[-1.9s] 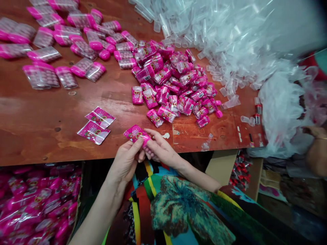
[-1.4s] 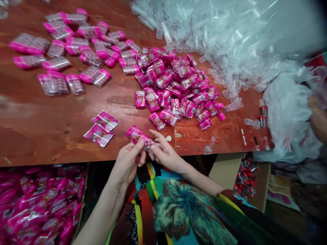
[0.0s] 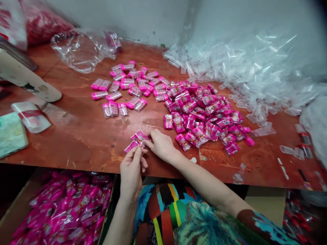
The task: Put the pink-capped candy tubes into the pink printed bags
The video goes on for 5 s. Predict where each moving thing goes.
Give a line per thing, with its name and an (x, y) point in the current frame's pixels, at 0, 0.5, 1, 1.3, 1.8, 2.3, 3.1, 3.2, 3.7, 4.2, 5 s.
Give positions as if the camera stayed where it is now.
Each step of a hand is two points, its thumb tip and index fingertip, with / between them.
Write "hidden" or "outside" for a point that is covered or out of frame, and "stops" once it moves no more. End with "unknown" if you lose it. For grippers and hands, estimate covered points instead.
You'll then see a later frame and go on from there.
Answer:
pink printed bag: (139, 140) (138, 141) (141, 141) (141, 141) (138, 139) (139, 135) (139, 134) (139, 136) (143, 141) (149, 148) (165, 144)
pink-capped candy tube: (162, 98) (162, 98) (162, 98) (162, 98) (162, 98) (162, 98) (155, 108) (154, 109) (150, 116) (164, 136) (174, 154)
left hand: (144, 145)/(144, 149) (146, 142)/(141, 151) (146, 141)/(141, 154) (147, 141)/(142, 152) (142, 141)/(139, 154) (147, 135)/(143, 148) (140, 134)/(137, 147) (140, 136)/(138, 147) (143, 143)/(142, 151) (147, 147)/(145, 157) (172, 149)/(171, 159)
right hand: (144, 140)/(147, 138) (142, 142)/(147, 139) (152, 137)/(150, 132) (146, 139)/(146, 133) (155, 140)/(153, 138) (143, 134)/(140, 132) (151, 98)/(155, 95) (147, 106)/(150, 104) (149, 115)/(152, 113) (162, 137)/(162, 127) (172, 161)/(171, 145)

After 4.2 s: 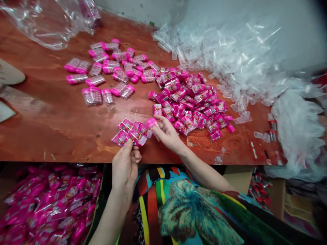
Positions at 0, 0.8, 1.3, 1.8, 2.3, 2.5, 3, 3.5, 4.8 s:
pink printed bag: (137, 137) (153, 132) (153, 134) (153, 135) (159, 138) (161, 142) (172, 125) hidden hidden
pink-capped candy tube: (152, 125) (163, 142) (163, 143) (162, 144) (164, 142) (163, 143) (172, 125) hidden hidden
pink printed bag: (139, 129) (139, 129) (139, 129) (139, 129) (139, 129) (139, 129) (139, 129) (140, 131) (130, 124)
left hand: (135, 136)/(133, 146) (161, 137)/(159, 147) (166, 139)/(162, 146) (166, 139)/(162, 149) (169, 141)/(167, 153) (169, 141)/(164, 155) (160, 140)/(160, 144) (150, 134)/(146, 142) (138, 124)/(135, 137)
right hand: (150, 126)/(151, 116) (160, 148)/(160, 134) (163, 150)/(162, 136) (161, 152)/(160, 136) (168, 145)/(161, 136) (165, 148)/(160, 138) (170, 127)/(172, 114) (144, 135)/(148, 134) (137, 127)/(130, 126)

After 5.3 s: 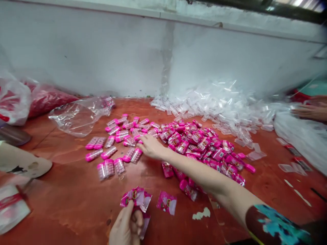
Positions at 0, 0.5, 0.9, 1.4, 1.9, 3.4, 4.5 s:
pink printed bag: (137, 198) (145, 196) (154, 212) (159, 223) (168, 215) (178, 214) (187, 213)
pink-capped candy tube: hidden hidden hidden (150, 170) (198, 206) (193, 222) (191, 216)
left hand: (137, 199)/(134, 219) (148, 198)/(146, 216) (157, 215)/(155, 233) (166, 226)/(161, 243) (174, 217)/(169, 232) (197, 221)/(194, 232) (202, 223)/(201, 234)
right hand: (137, 146)/(137, 142) (137, 137)/(143, 133) (148, 148)/(146, 148) (156, 175)/(149, 162) (199, 213)/(197, 197) (198, 229)/(190, 209) (197, 227)/(190, 211)

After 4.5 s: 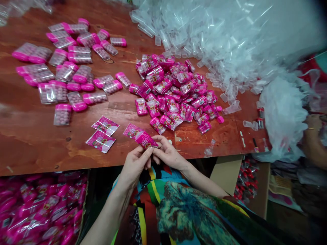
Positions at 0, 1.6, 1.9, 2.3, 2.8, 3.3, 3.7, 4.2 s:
pink printed bag: (133, 132) (130, 130) (133, 122) (130, 126) (110, 122) (115, 132) (122, 140) (124, 149)
pink-capped candy tube: (123, 80) (123, 80) (123, 80) (123, 80) (123, 80) (115, 76) (119, 80) (119, 80)
right hand: (150, 149)/(150, 140) (132, 135)/(135, 131) (132, 133)/(137, 132) (125, 136)/(131, 123) (114, 114)/(114, 116) (120, 77)/(118, 74) (125, 87)/(120, 82) (124, 80)/(120, 76)

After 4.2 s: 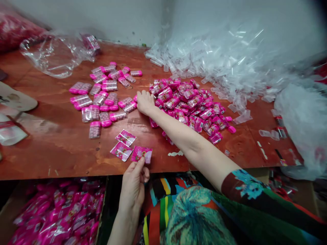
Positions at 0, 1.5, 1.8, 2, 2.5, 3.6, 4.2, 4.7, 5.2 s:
pink printed bag: (142, 154) hidden hidden hidden (154, 146) (149, 151) (149, 151) stops
pink-capped candy tube: (137, 99) hidden hidden hidden hidden (166, 143) (164, 144) (159, 152) (161, 153)

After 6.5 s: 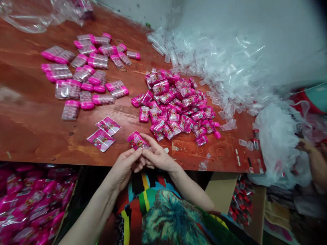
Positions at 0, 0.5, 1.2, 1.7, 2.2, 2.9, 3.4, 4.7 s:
pink printed bag: hidden hidden (105, 125) (92, 117) (106, 120) (119, 138) (127, 140) (127, 138)
pink-capped candy tube: (120, 92) (120, 92) (120, 92) (120, 92) (126, 106) (137, 131) (146, 143) (142, 148)
left hand: (146, 148)/(143, 160) (123, 140)/(125, 141) (111, 132)/(108, 139) (104, 112)/(94, 131) (112, 115)/(105, 132) (129, 135)/(123, 144) (131, 133)/(124, 144) (142, 144)/(134, 156)
right hand: (139, 151)/(135, 136) (148, 129)/(162, 113) (114, 130)/(117, 132) (107, 117)/(102, 116) (108, 89)/(115, 89) (126, 139)/(132, 127) (143, 142)/(144, 133) (135, 155)/(137, 134)

